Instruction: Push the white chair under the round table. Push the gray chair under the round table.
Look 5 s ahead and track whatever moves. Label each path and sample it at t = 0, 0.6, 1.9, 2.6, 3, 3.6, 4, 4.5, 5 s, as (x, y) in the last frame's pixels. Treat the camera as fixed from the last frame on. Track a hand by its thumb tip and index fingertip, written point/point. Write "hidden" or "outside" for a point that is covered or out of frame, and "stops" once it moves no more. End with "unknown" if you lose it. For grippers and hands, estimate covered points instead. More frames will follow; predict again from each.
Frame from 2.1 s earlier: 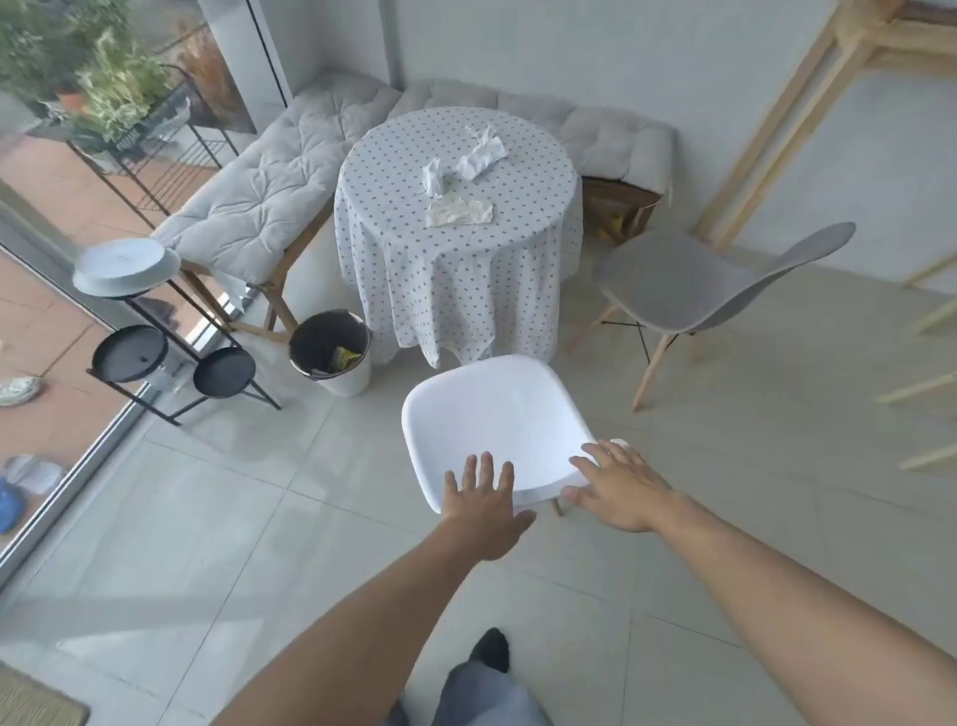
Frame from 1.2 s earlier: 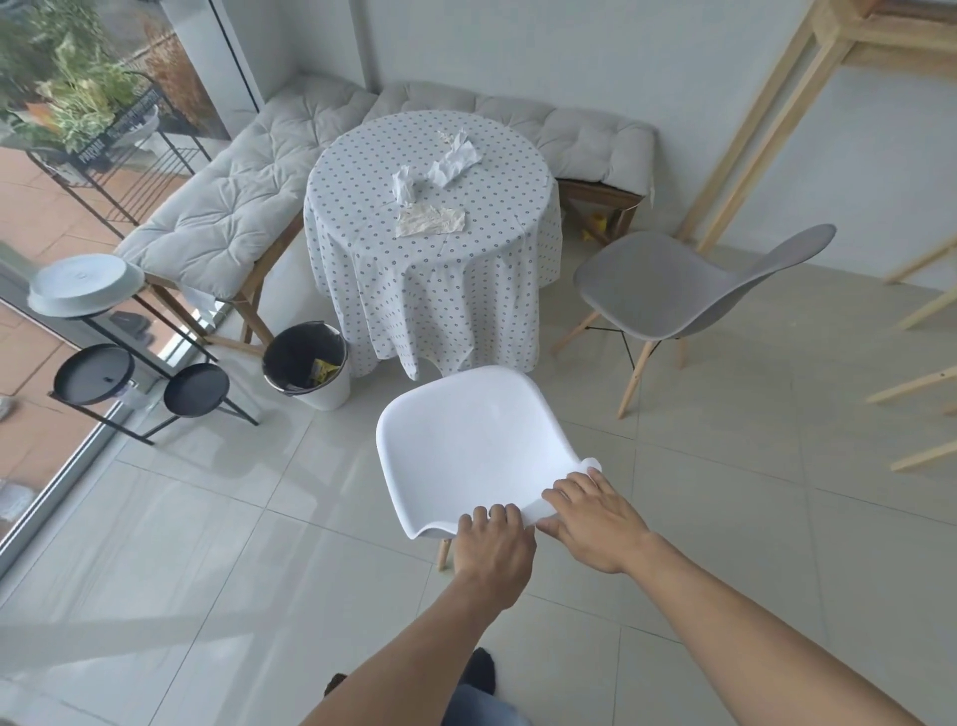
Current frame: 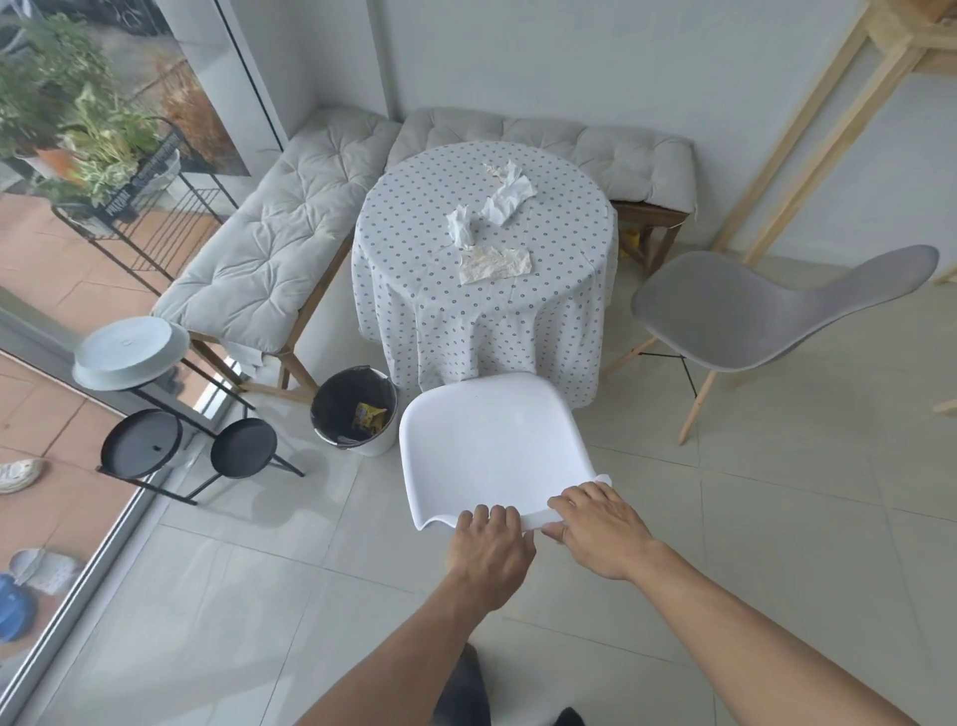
white chair: (493, 454) (463, 393) (467, 372) stops
left hand: (527, 532)/(503, 538) (442, 437)/(429, 431) (491, 310)/(482, 279) (708, 272)/(692, 236) (790, 252)/(770, 222) (844, 206)/(826, 185) (841, 224)/(809, 208) (896, 264)/(857, 248) (931, 277)/(905, 285)
right hand: (545, 523)/(558, 507) (460, 434)/(485, 437) (527, 330)/(555, 310) (769, 283)/(789, 269) (858, 257)/(869, 247) (899, 214)/(903, 207) (885, 219)/(871, 211) (925, 260)/(901, 253) (932, 273)/(901, 277)

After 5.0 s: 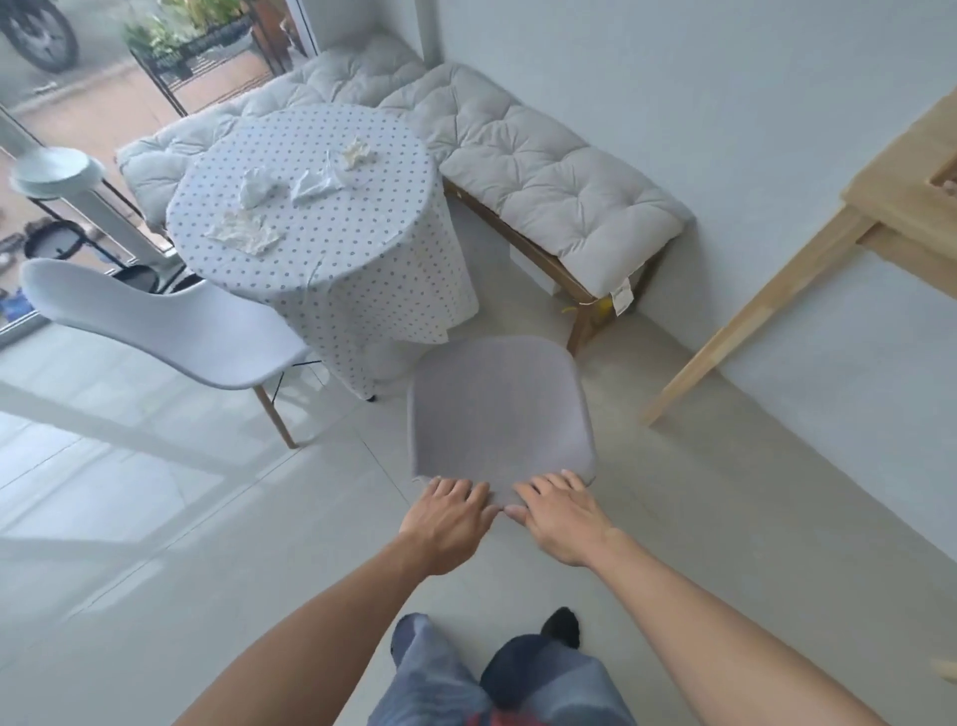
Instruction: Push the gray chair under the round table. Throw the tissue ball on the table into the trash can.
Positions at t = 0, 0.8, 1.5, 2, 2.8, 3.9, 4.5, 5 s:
gray chair: (499, 416) (484, 372) (451, 320) (438, 304) (441, 316) (441, 316) (441, 316) hidden
flat stained tissue: (244, 232) (244, 232) (244, 232) (244, 232) (244, 232) (244, 232) (243, 229) (265, 227)
left hand: (493, 508)/(484, 497) (511, 428)/(485, 435) (484, 322)/(475, 338) (477, 291)/(460, 304) (412, 252)/(383, 249) (239, 223)/(215, 207) (273, 218)/(231, 205) (254, 224)/(257, 211)
right hand: (510, 505)/(522, 491) (522, 415)/(530, 411) (503, 319)/(507, 320) (486, 288)/(485, 287) (430, 247)/(422, 229) (275, 199)/(287, 179) (289, 191)/(308, 170) (313, 189)/(302, 183)

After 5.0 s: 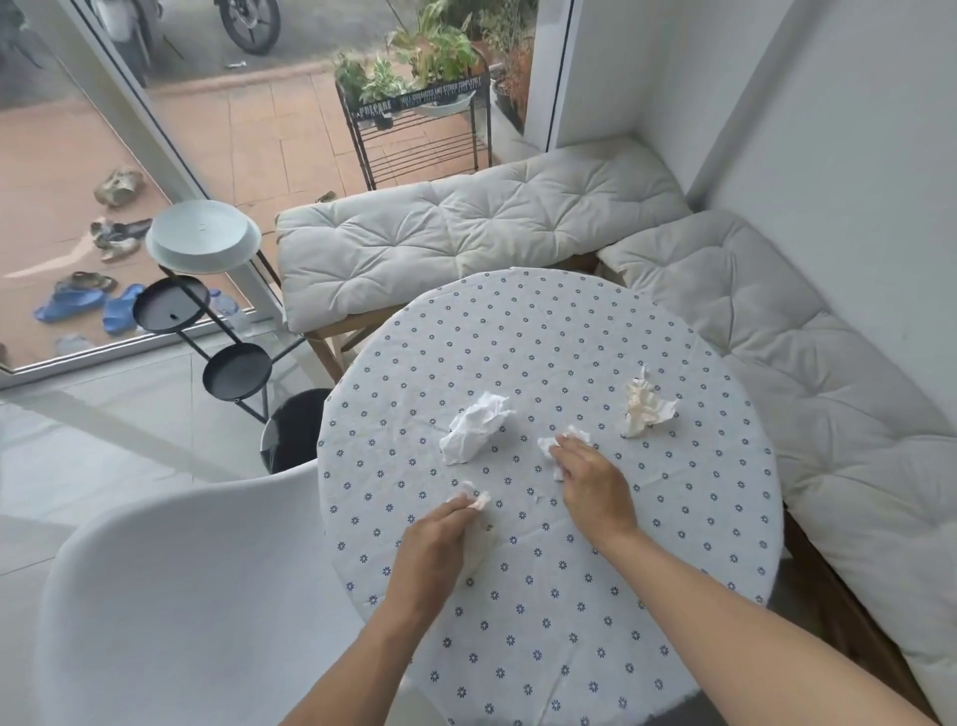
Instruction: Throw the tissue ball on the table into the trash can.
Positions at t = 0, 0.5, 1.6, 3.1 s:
flat stained tissue: (474, 516) (502, 426) (353, 373) (292, 444)
white tissue ball: (476, 427) (503, 393) (356, 368) hidden
crumpled white tissue: (564, 448) (606, 394) (447, 368) hidden
small stained tissue wad: (646, 406) (652, 392) (468, 367) hidden
left hand: (465, 526)/(479, 509) (482, 405)/(505, 387) (329, 384)/(345, 367) (291, 437)/(288, 405)
right hand: (572, 471)/(554, 449) (630, 413)/(615, 386) (452, 384)/(449, 358) (295, 442)/(319, 412)

